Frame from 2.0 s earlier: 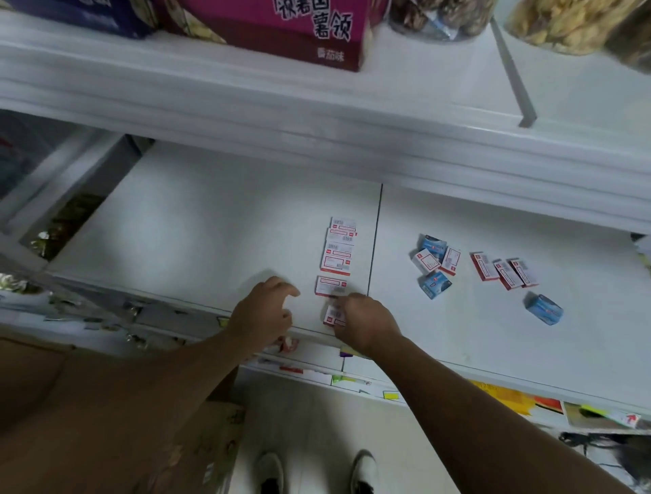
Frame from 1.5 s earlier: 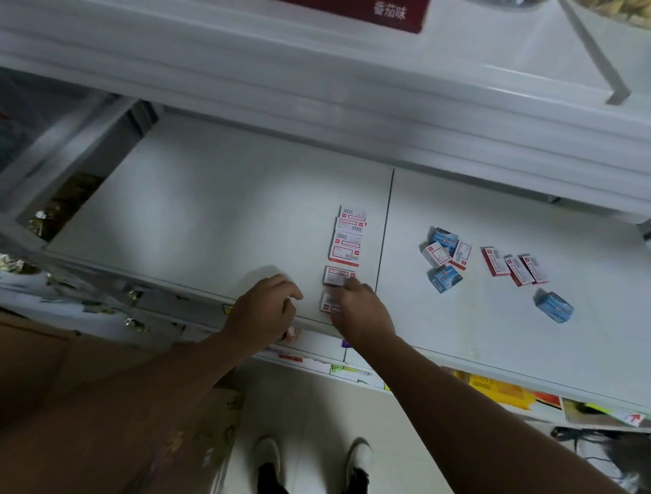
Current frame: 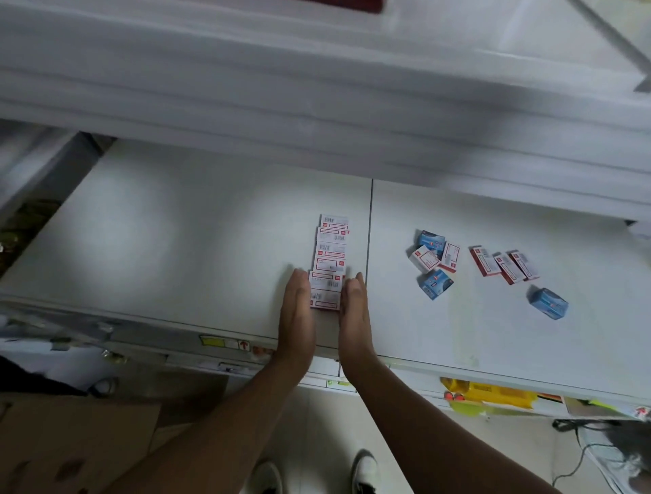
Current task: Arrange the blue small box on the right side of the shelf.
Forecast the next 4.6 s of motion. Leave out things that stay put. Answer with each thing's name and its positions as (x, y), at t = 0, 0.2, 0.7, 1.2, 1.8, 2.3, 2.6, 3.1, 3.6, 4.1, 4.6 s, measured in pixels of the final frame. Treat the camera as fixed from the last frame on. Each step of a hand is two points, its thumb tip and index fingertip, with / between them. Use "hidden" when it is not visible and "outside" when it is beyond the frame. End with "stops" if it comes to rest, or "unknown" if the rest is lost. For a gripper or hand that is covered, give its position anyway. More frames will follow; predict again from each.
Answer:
red and white small box: (335, 221) (336, 217) (341, 204) stops
red and white small box: (332, 234) (334, 231) (338, 215) (339, 210) stops
red and white small box: (331, 250) (332, 246) (337, 229) (337, 223) stops
red and white small box: (330, 265) (331, 261) (336, 242) (336, 236) stops
red and white small box: (327, 280) (329, 276) (334, 256) (333, 250) stops
red and white small box: (324, 298) (327, 293) (333, 272) (330, 266) stops
left hand: (305, 279)/(307, 270) (310, 271)/(314, 261) (318, 250)/(321, 246) (306, 245)/(316, 246) (339, 277)/(335, 264) (428, 297)/(416, 278) (488, 313)/(474, 290) (517, 374)/(504, 346) (583, 403)/(559, 372) (563, 380)/(545, 355) (544, 313)/(527, 296)
right hand: (349, 277)/(345, 270) (349, 274)/(345, 264) (354, 251)/(350, 246) (350, 248)/(345, 243) (386, 291)/(383, 279) (476, 310)/(464, 289) (530, 332)/(525, 311) (588, 413)/(580, 387) outside/(643, 419) (626, 405)/(608, 380) (585, 342)/(573, 325)

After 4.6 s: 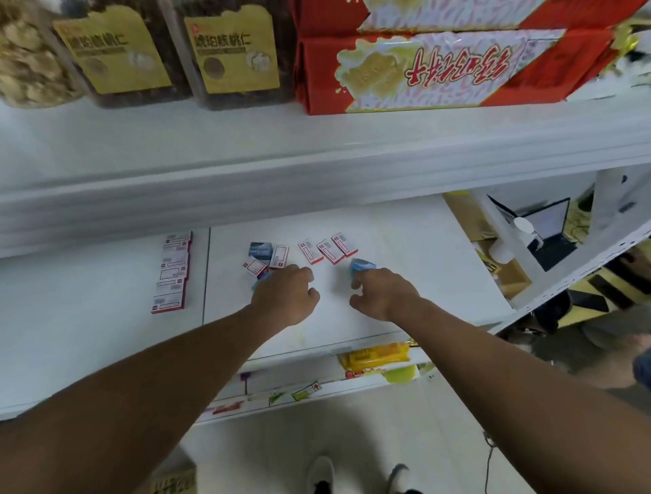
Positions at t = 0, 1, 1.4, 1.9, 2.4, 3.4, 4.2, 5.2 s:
red and white small box: (310, 252) (310, 252) (310, 252) (310, 252) (315, 254) (299, 281) (234, 396) (118, 421)
red and white small box: (345, 244) (345, 244) (345, 244) (345, 244) (342, 245) (349, 263) (291, 341) (197, 367)
left hand: (314, 286)/(311, 275) (325, 287)/(318, 281) (320, 280)/(313, 274) (317, 266)/(309, 261) (319, 263)/(309, 234) (302, 298)/(289, 262) (250, 419)/(223, 384) (129, 440)/(102, 394)
right hand: (352, 298)/(353, 285) (372, 278)/(365, 269) (365, 269)/(363, 264) (351, 250)/(349, 243) (345, 261)/(337, 243) (365, 273)/(352, 264) (311, 349)/(283, 333) (211, 383)/(186, 358)

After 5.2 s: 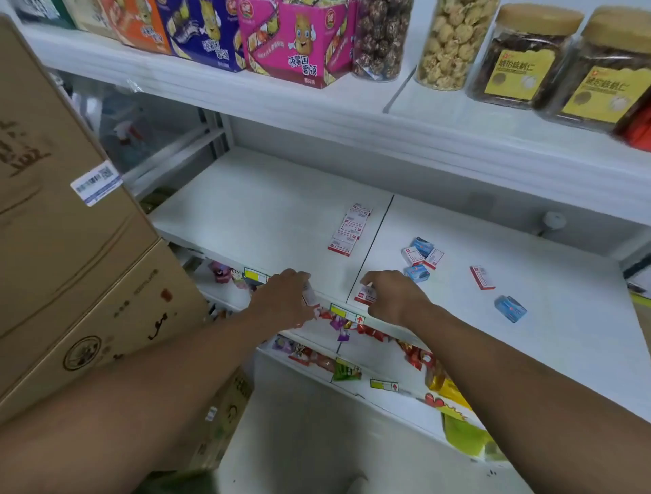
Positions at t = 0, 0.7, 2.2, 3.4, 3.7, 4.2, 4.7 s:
red and white small box: (309, 295) (324, 269) (329, 252) (329, 252) (331, 251) (335, 249) (341, 242)
red and white small box: (365, 294) (364, 277) (326, 279) (324, 270) (327, 264) (332, 262) (338, 254)
left hand: (314, 310)/(307, 274) (326, 281)/(321, 251) (296, 257)/(296, 247) (309, 251)/(321, 251) (312, 241)/(329, 242) (320, 233)/(335, 237) (325, 223)/(338, 231)
right hand: (376, 309)/(363, 284) (370, 287)/(360, 267) (327, 287)/(325, 264) (340, 263)/(337, 253) (342, 253)/(343, 252) (350, 247)/(348, 247) (353, 236)/(349, 237)

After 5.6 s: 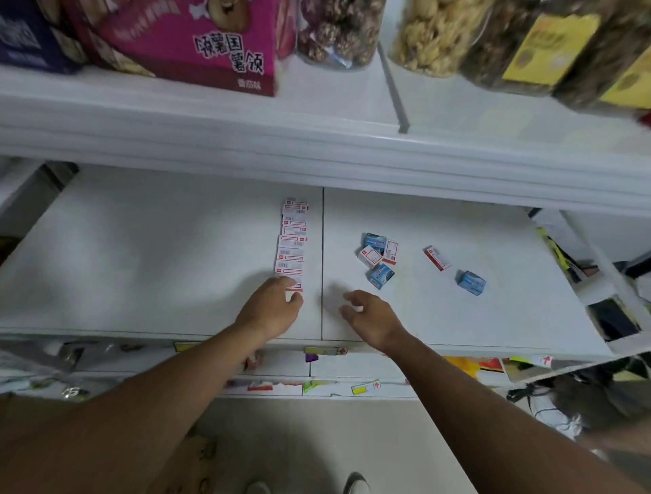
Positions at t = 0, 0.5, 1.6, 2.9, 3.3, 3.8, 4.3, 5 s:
red and white small box: (391, 252) (391, 252) (391, 252) (391, 252) (391, 252) (396, 249) (409, 254) (395, 289)
red and white small box: (436, 258) (436, 258) (436, 258) (436, 258) (434, 256) (425, 257) (447, 260) (450, 279)
left hand: (299, 292)/(296, 282) (387, 308)/(375, 292) (433, 305)/(421, 291) (423, 272)/(414, 265) (411, 255)/(403, 251) (398, 257)/(394, 248) (407, 267)/(405, 254) (402, 307)/(398, 295)
right hand: (342, 307)/(344, 295) (430, 326)/(426, 308) (484, 323)/(477, 310) (475, 297)/(463, 290) (450, 261)/(448, 254) (441, 258)/(435, 251) (475, 267)/(456, 249) (489, 291)/(462, 262)

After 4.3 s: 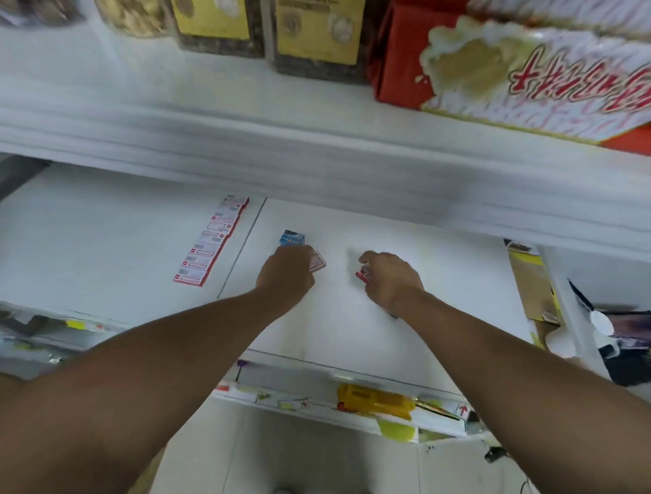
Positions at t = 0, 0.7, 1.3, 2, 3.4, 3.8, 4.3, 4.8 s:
red and white small box: (315, 262) (252, 292) (172, 369) (108, 347) (143, 307) (166, 295) (177, 295) (164, 293)
red and white small box: (363, 274) (333, 293) (254, 352) (186, 341) (209, 313) (214, 317) (202, 323) (173, 324)
left hand: (302, 274)/(305, 261) (241, 311)/(245, 298) (160, 400)/(160, 385) (86, 372)/(94, 347) (130, 320)/(141, 301) (156, 304)/(168, 280) (171, 302)/(186, 281) (129, 308)/(143, 295)
right hand: (376, 283)/(364, 261) (350, 308)/(331, 272) (261, 372)/(238, 330) (187, 361)/(170, 323) (207, 325)/(195, 296) (210, 326)/(201, 300) (194, 333)/(188, 306) (167, 329)/(157, 302)

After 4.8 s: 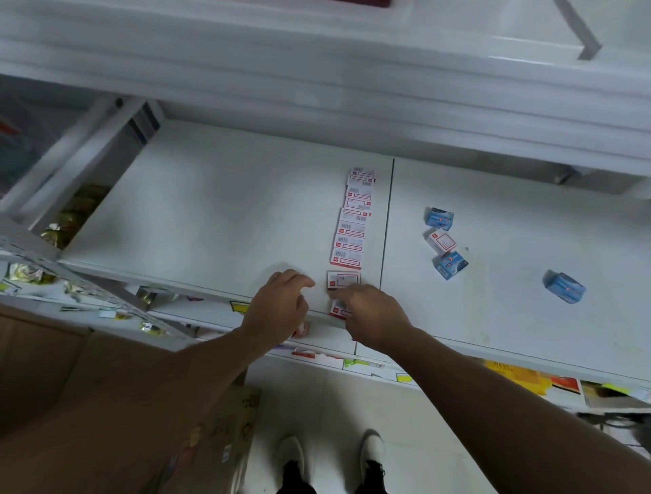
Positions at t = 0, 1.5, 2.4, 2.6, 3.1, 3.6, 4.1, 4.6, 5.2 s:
red and white small box: (344, 280) (344, 280) (345, 266) stops
red and white small box: (341, 309) (342, 302) (343, 282) stops
left hand: (302, 293)/(310, 280) (320, 278)/(337, 278) (321, 258)/(334, 257) (320, 260)/(332, 258) (340, 268)/(326, 255) (370, 272)/(354, 258) (409, 283)/(396, 271) (426, 302)/(413, 288) (465, 355)/(446, 334)
right hand: (351, 316)/(332, 288) (371, 281)/(363, 279) (371, 261)/(357, 259) (373, 261)/(358, 262) (377, 298)/(382, 278) (421, 297)/(422, 279) (449, 312)/(453, 298) (467, 336)/(470, 317) (509, 383)/(506, 353)

